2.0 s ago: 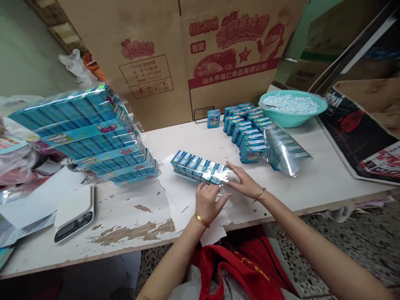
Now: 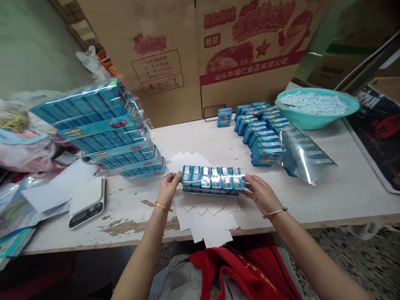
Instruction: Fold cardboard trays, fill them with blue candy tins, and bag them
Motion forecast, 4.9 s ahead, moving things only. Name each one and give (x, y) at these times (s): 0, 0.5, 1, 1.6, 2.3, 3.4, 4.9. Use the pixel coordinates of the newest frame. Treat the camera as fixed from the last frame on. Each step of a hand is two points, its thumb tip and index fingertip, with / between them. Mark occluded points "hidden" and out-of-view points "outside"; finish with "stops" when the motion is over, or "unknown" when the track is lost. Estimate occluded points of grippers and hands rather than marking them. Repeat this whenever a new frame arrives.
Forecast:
bagged tray of blue candy tins: (212, 180) (178, 195) (132, 192) (134, 186) stops
white and blue cardboard tray: (203, 200) (203, 200) (203, 200) (208, 205) (217, 206) (226, 213) (222, 195)
left hand: (182, 172)/(179, 179) (133, 191)/(131, 199) (93, 194)/(89, 200) (210, 240)/(207, 216) (205, 235)/(205, 224) (212, 238)/(213, 238) (228, 221)/(226, 209)
right hand: (243, 175)/(244, 182) (200, 181)/(207, 189) (145, 179)/(153, 183) (227, 215)/(220, 204) (246, 234)/(234, 213) (252, 239)/(244, 237) (242, 232)/(228, 220)

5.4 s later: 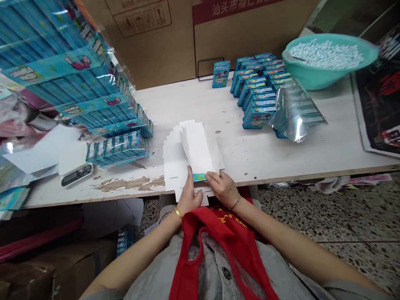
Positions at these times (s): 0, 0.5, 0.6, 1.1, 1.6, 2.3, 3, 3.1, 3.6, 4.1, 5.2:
white and blue cardboard tray: (200, 152) (199, 149) (200, 148) (199, 151) (204, 172) (206, 176) (209, 158) (207, 159) (209, 159) (208, 161) (212, 162)
left hand: (201, 191)/(191, 168) (204, 180)/(214, 163) (205, 179)/(212, 165) (214, 185)/(214, 184) (195, 161)/(200, 156) (199, 159)/(200, 162) (203, 162)/(202, 162) (203, 159)/(202, 160) (200, 172)/(201, 170) (202, 171)/(202, 171) (190, 179)/(197, 178)
right hand: (210, 181)/(204, 177) (213, 179)/(207, 178) (213, 178)/(207, 178) (219, 162)/(217, 145) (217, 172)/(211, 160) (222, 163)/(218, 164) (220, 146)/(216, 136) (219, 161)/(216, 150) (227, 168)/(223, 169) (219, 172)/(224, 172) (209, 188)/(216, 183)

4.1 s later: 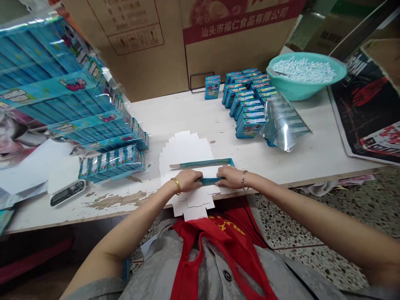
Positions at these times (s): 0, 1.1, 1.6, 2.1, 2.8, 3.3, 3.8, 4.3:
white and blue cardboard tray: (205, 172) (210, 175) (208, 171) (209, 164) (207, 159) (231, 161) (240, 160) (243, 158)
bunch of three blue candy tins: (251, 124) (251, 124) (251, 124) (251, 124) (251, 124) (251, 124) (248, 117) (248, 107)
left hand: (200, 184)/(200, 183) (189, 192)/(196, 191) (210, 192)/(204, 193) (207, 184)/(206, 174) (210, 186)/(208, 188) (247, 128)/(247, 113) (253, 126)/(256, 100) (247, 116)/(247, 79)
right hand: (217, 183)/(221, 184) (208, 202)/(215, 196) (228, 206)/(218, 193) (219, 188)/(215, 177) (213, 187)/(210, 174) (240, 172)/(235, 154) (247, 172)/(246, 154) (249, 170)/(249, 154)

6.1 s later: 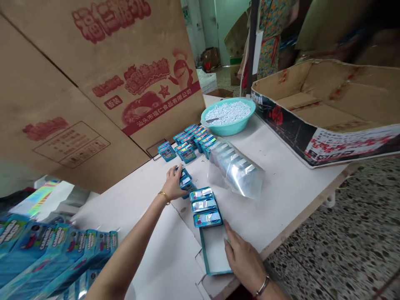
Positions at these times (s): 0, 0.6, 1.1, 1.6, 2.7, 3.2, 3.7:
white and blue cardboard tray: (212, 238) (215, 244) (218, 247) (216, 255) stops
bunch of three blue candy tins: (184, 179) (156, 224) (228, 295) (227, 299) stops
clear plastic bag: (236, 170) (236, 170) (236, 170) (237, 164) (227, 163) (230, 168) (231, 169)
left hand: (189, 192)/(181, 164) (170, 235)/(137, 193) (221, 286)/(222, 232) (245, 298)/(233, 230) (236, 165)/(230, 168) (245, 169)/(232, 174) (256, 176)/(241, 181)
right hand: (228, 241)/(222, 222) (230, 237)/(223, 219) (231, 238)/(222, 221) (243, 206)/(231, 189) (238, 171)/(245, 178) (240, 181)/(249, 185) (252, 192)/(261, 194)

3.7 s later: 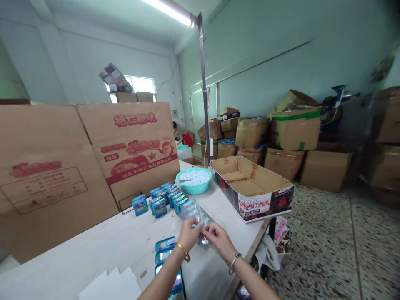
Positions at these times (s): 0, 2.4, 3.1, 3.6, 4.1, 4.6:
white and blue cardboard tray: (169, 272) hidden hidden hidden hidden outside
bunch of three blue candy tins: (165, 254) outside outside outside outside outside
bunch of three blue candy tins: (175, 287) hidden hidden hidden hidden outside
clear plastic bag: (198, 222) outside outside outside outside outside
right hand: (204, 230)/(212, 236) outside outside outside outside outside

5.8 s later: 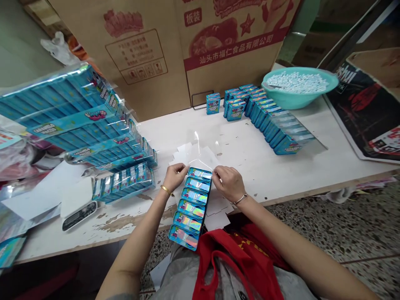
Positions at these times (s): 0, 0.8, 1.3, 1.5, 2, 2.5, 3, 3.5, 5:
white and blue cardboard tray: (191, 209) (191, 209) (191, 209) (191, 209) (191, 209) (181, 215) (196, 186) (199, 186) (203, 178)
bunch of three blue candy tins: (196, 186) (196, 186) (196, 186) (196, 186) (196, 186) (165, 202) (181, 187) (183, 187) (184, 178)
bunch of three blue candy tins: (187, 223) (187, 223) (187, 223) (187, 223) (187, 223) (194, 224) (212, 179) (214, 179) (218, 173)
clear plastic bag: (201, 150) (201, 154) (204, 158) (205, 161) (194, 188) (179, 210) (191, 181) (195, 180) (202, 173)
left hand: (189, 167)/(186, 175) (186, 175)/(186, 179) (186, 176)/(185, 180) (186, 179)/(185, 183) (176, 212)/(176, 217) (200, 232)/(200, 238) (160, 194)/(159, 192) (165, 191)/(165, 196) (174, 176)/(168, 185)
right hand: (214, 173)/(214, 178) (215, 183)/(218, 179) (215, 180)/(215, 186) (212, 186)/(213, 192) (206, 220)/(209, 226) (212, 208)/(218, 217) (220, 179)/(231, 184) (226, 175)/(233, 185) (233, 165)/(240, 175)

